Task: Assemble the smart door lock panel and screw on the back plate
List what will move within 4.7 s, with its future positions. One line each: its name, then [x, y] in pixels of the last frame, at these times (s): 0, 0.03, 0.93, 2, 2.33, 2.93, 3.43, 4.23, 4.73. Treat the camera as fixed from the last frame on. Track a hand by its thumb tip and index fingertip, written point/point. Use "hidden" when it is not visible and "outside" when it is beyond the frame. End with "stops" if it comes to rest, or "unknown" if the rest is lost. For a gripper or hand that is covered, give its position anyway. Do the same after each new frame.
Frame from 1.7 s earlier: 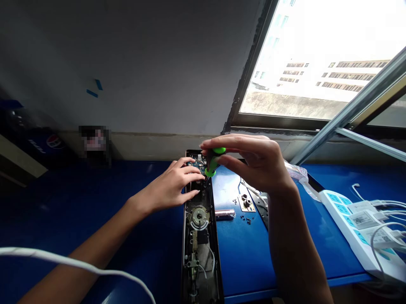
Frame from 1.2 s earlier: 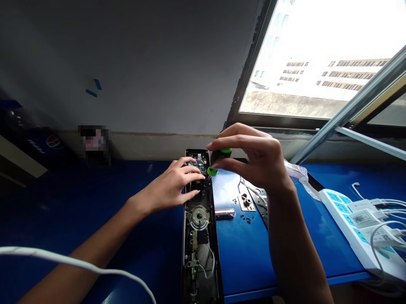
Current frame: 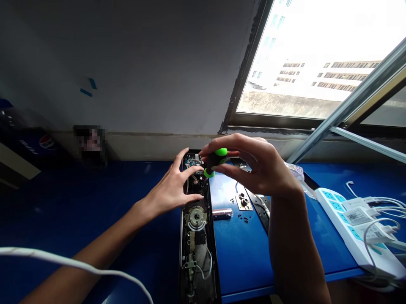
green and black screwdriver: [214, 162] [214, 162] [212, 159] [217, 159] [240, 151] [245, 167] [244, 168] [238, 166] [244, 148]
left hand: [203, 197]/[203, 171] [203, 198]/[203, 170] [204, 198]/[204, 176] [203, 199]/[205, 172] [210, 189]/[214, 167] [229, 211]/[226, 203] [231, 215]/[229, 207] [232, 215]/[228, 206] [212, 208]/[214, 193]
right hand: [218, 170]/[204, 149] [218, 171]/[204, 152] [215, 167]/[201, 146] [214, 171]/[206, 152] [232, 163]/[235, 136] [239, 173]/[240, 163] [240, 173]/[238, 163] [235, 170]/[233, 161] [235, 145]/[240, 116]

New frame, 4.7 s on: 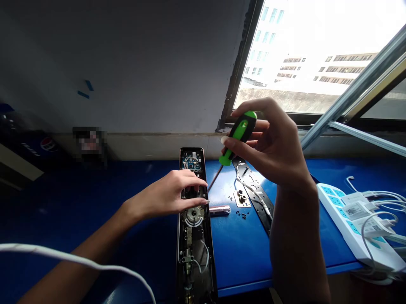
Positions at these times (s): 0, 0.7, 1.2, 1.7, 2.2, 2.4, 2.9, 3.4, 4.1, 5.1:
green and black screwdriver: [233, 144] [225, 140] [220, 142] [219, 141] [224, 139] [225, 137] [220, 134] [215, 136] [206, 140] [205, 143]
left hand: [207, 204]/[210, 190] [198, 187]/[196, 194] [198, 192]/[203, 187] [199, 191]/[204, 186] [201, 193]/[206, 187] [200, 193]/[205, 185] [200, 189]/[205, 181] [194, 186]/[198, 172] [197, 187]/[200, 172] [199, 184]/[197, 167]
right hand: [223, 142]/[229, 113] [214, 139]/[223, 107] [210, 138]/[218, 107] [209, 143]/[217, 115] [212, 139]/[225, 111] [212, 138]/[226, 110] [212, 148]/[223, 93] [209, 147]/[214, 109] [205, 149]/[201, 120] [211, 137]/[195, 119]

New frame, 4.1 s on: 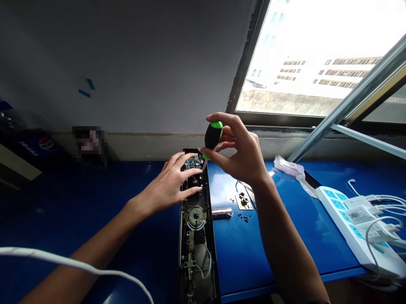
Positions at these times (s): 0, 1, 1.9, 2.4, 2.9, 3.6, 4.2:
left hand: [200, 189]/[202, 174] [201, 186]/[199, 168] [202, 187]/[201, 173] [200, 187]/[201, 173] [199, 184]/[200, 172] [197, 182]/[200, 172] [196, 182]/[199, 172]
right hand: [209, 151]/[206, 122] [217, 139]/[200, 120] [213, 145]/[208, 126] [218, 141]/[205, 118] [210, 149]/[207, 127] [208, 149]/[204, 128] [213, 142]/[201, 115]

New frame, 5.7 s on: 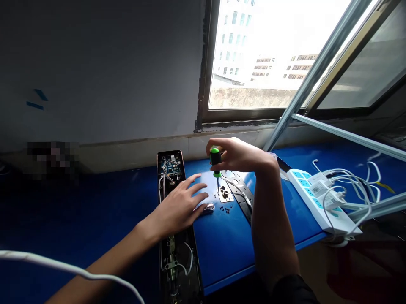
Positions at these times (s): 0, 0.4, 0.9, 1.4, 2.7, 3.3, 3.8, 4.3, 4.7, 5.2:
green and black screwdriver: [216, 164] [209, 164] [197, 146] [183, 143] [189, 140] [189, 139] [185, 141] [181, 143] [180, 145] [166, 150]
left hand: [207, 204]/[210, 198] [206, 206]/[206, 200] [182, 205]/[187, 189] [172, 193]/[172, 196] [174, 197]/[180, 190] [173, 198]/[181, 185] [172, 196]/[179, 183] [170, 197]/[178, 186] [171, 197]/[179, 186] [168, 197]/[176, 178]
right hand: [212, 170]/[210, 157] [205, 170]/[203, 158] [190, 146]/[191, 126] [173, 141]/[185, 120] [177, 136]/[192, 117] [178, 134]/[192, 115] [176, 144]/[185, 111] [173, 145]/[179, 115] [171, 149]/[176, 119] [166, 164]/[153, 121]

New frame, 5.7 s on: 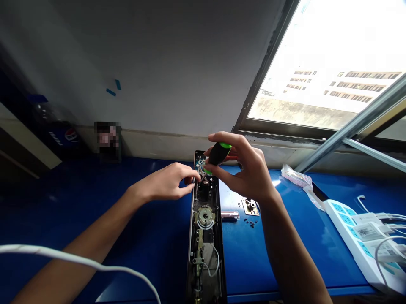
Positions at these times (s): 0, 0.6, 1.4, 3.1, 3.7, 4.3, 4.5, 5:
green and black screwdriver: [216, 159] [209, 160] [210, 161] [214, 164] [208, 166] [208, 161] [212, 164] [207, 165]
left hand: [193, 186]/[200, 187] [193, 188]/[197, 187] [196, 195]/[201, 185] [197, 199]/[200, 184] unknown
right hand: [210, 166]/[208, 139] [208, 166]/[198, 138] [220, 156]/[207, 133] [211, 163]/[207, 142] [208, 168]/[203, 145] [214, 162]/[203, 136] [206, 166]/[204, 144] [209, 165]/[202, 144]

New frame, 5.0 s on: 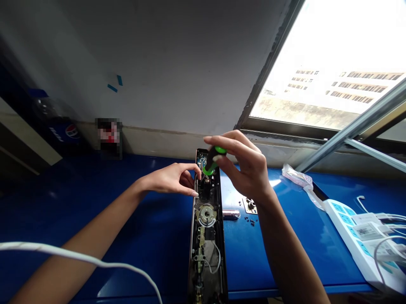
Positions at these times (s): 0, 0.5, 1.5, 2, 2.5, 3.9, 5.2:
green and black screwdriver: [212, 162] [213, 161] [255, 158] [250, 171] [245, 171] [254, 154] [221, 165]
left hand: [199, 197]/[201, 181] [199, 197]/[202, 181] [221, 183]/[218, 179] [236, 207]/[239, 201] [235, 207]/[236, 204] [217, 200]/[214, 199] [196, 192]/[188, 196]
right hand: [214, 162]/[207, 141] [212, 168]/[204, 142] [248, 166]/[251, 142] [245, 175]/[243, 162] [242, 175]/[237, 163] [246, 159]/[251, 130] [214, 175]/[217, 146]

